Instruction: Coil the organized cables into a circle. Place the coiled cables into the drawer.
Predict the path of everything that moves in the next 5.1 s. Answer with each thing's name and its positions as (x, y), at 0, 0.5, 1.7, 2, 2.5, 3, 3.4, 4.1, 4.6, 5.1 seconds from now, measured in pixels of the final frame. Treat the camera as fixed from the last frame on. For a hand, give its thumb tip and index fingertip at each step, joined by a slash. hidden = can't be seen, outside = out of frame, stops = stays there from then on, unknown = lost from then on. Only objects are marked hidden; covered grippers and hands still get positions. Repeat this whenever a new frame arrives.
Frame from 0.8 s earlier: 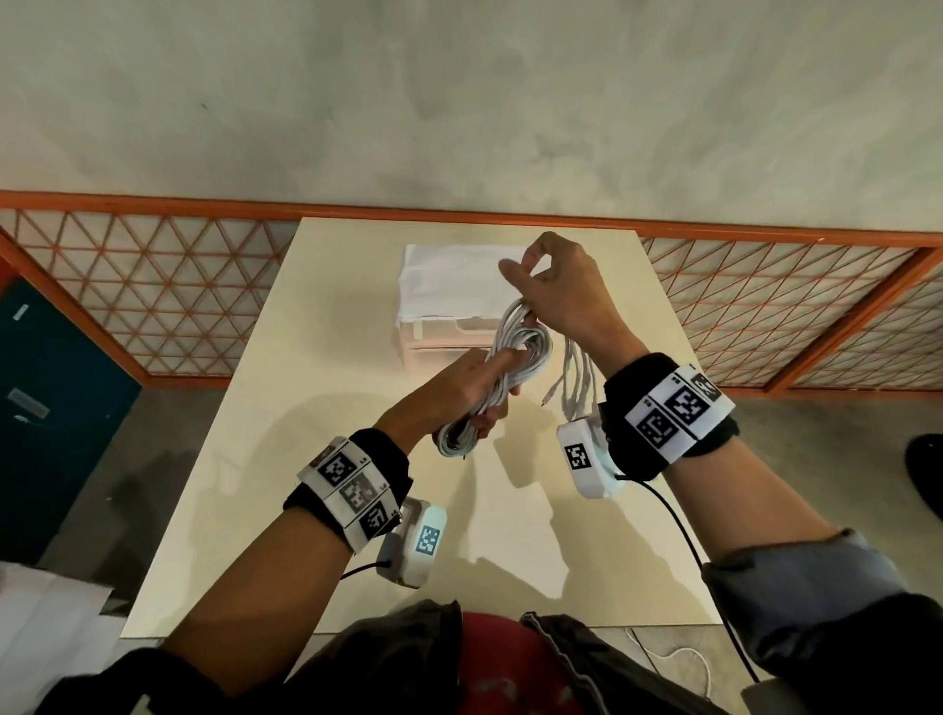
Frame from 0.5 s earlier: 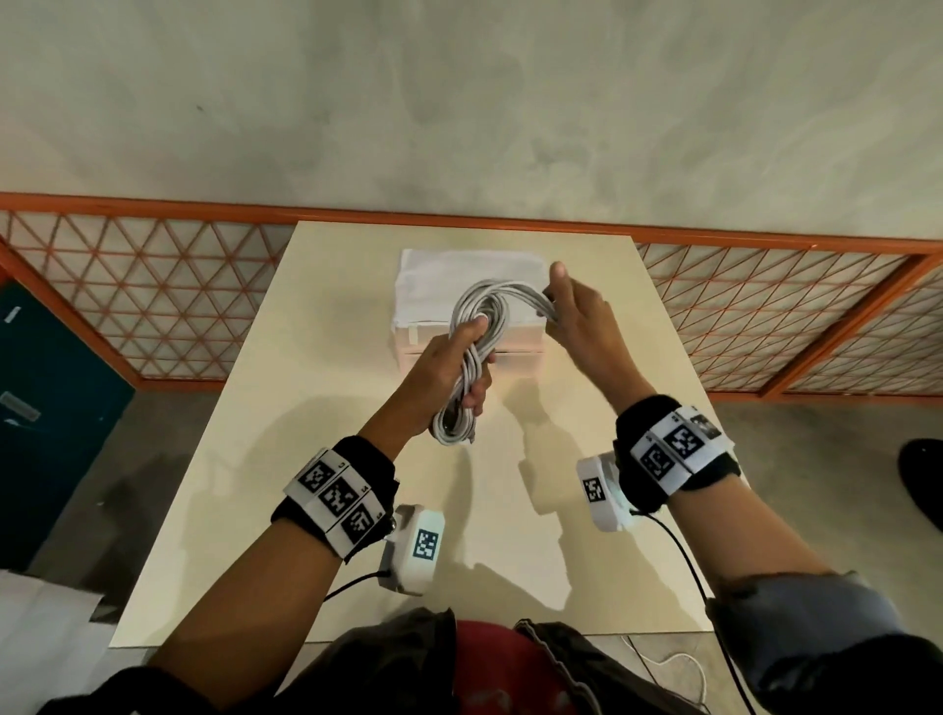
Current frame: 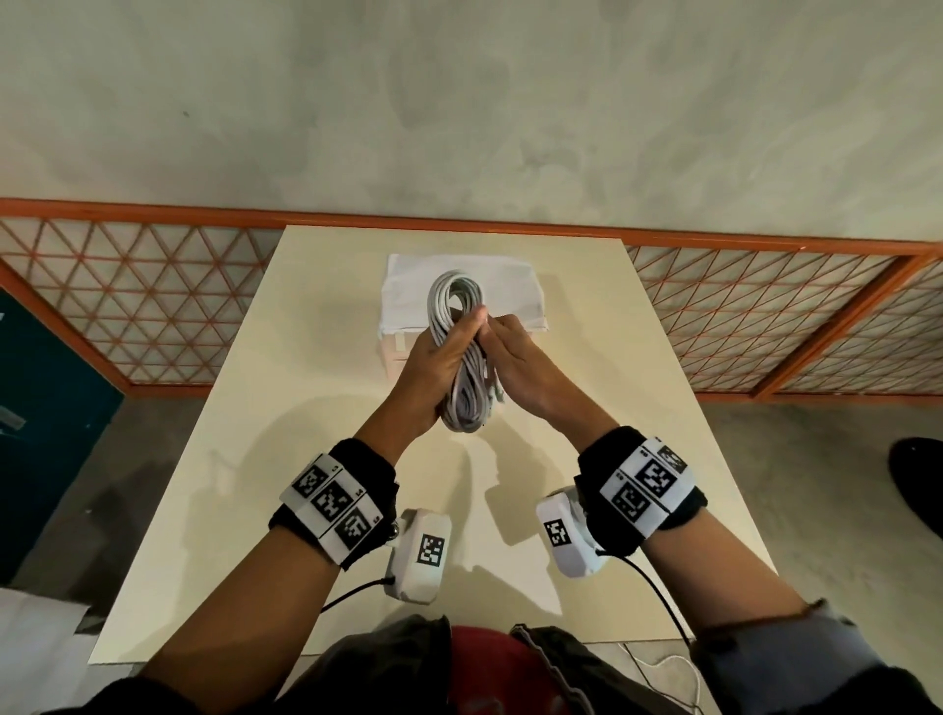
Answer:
bundle of white cables: (463, 351) (473, 358) (469, 368) (470, 403) (467, 431) (480, 454) (508, 434) (489, 377) (477, 381) (474, 382)
left hand: (484, 308)/(496, 333) (496, 322)/(512, 347) (499, 348)/(501, 347) (476, 321)/(477, 331) (454, 323)/(443, 363) (471, 364)/(461, 390) (440, 358)/(476, 385) (450, 402)/(468, 420) (452, 408)/(473, 427) (455, 409)/(477, 429)
right hand: (480, 321)/(459, 343) (494, 345)/(489, 351) (443, 411)/(450, 384) (451, 446)/(459, 443) (440, 459)/(454, 464) (451, 438)/(469, 481) (490, 426)/(507, 467) (469, 374)/(480, 396) (453, 381)/(454, 378) (452, 385)/(462, 392)

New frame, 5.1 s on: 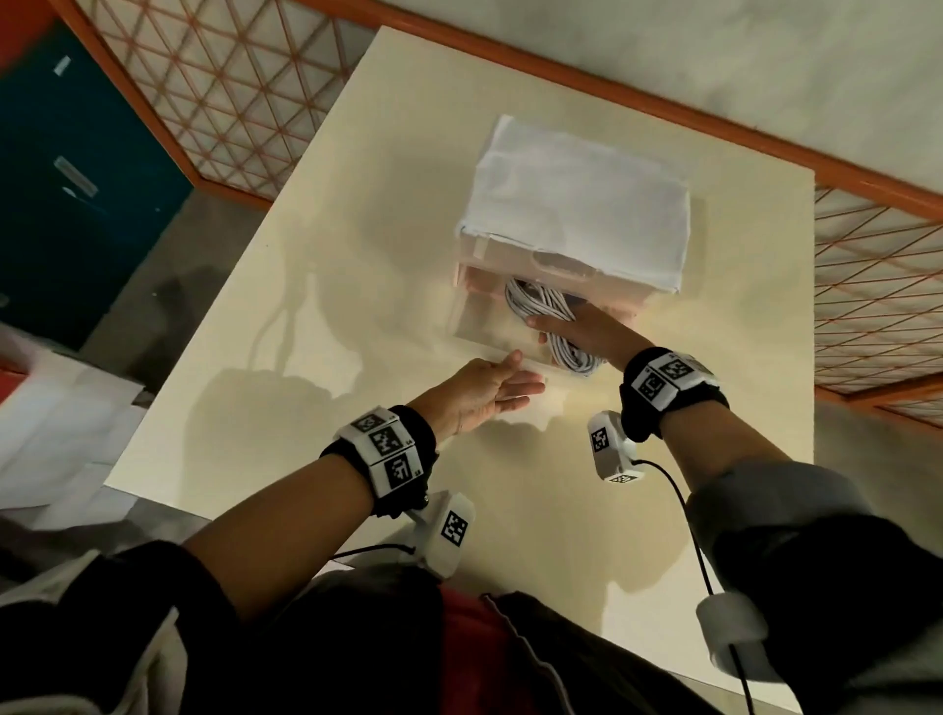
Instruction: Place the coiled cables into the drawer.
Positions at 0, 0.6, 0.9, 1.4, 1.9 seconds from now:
bundle of white cables: (553, 323) (553, 321) (550, 318) (576, 314) (571, 307)
translucent plastic drawer: (530, 327) (526, 328) (522, 327) (552, 318) (546, 305)
left hand: (520, 354)/(537, 382) (521, 353)/(538, 378) (520, 350)/(536, 371) (541, 337)/(549, 355) (527, 301)/(536, 314)
right hand: (526, 319)/(534, 329) (530, 302)/(543, 318) (538, 297)/(583, 308) (558, 301)/(595, 305) (611, 460)/(619, 471)

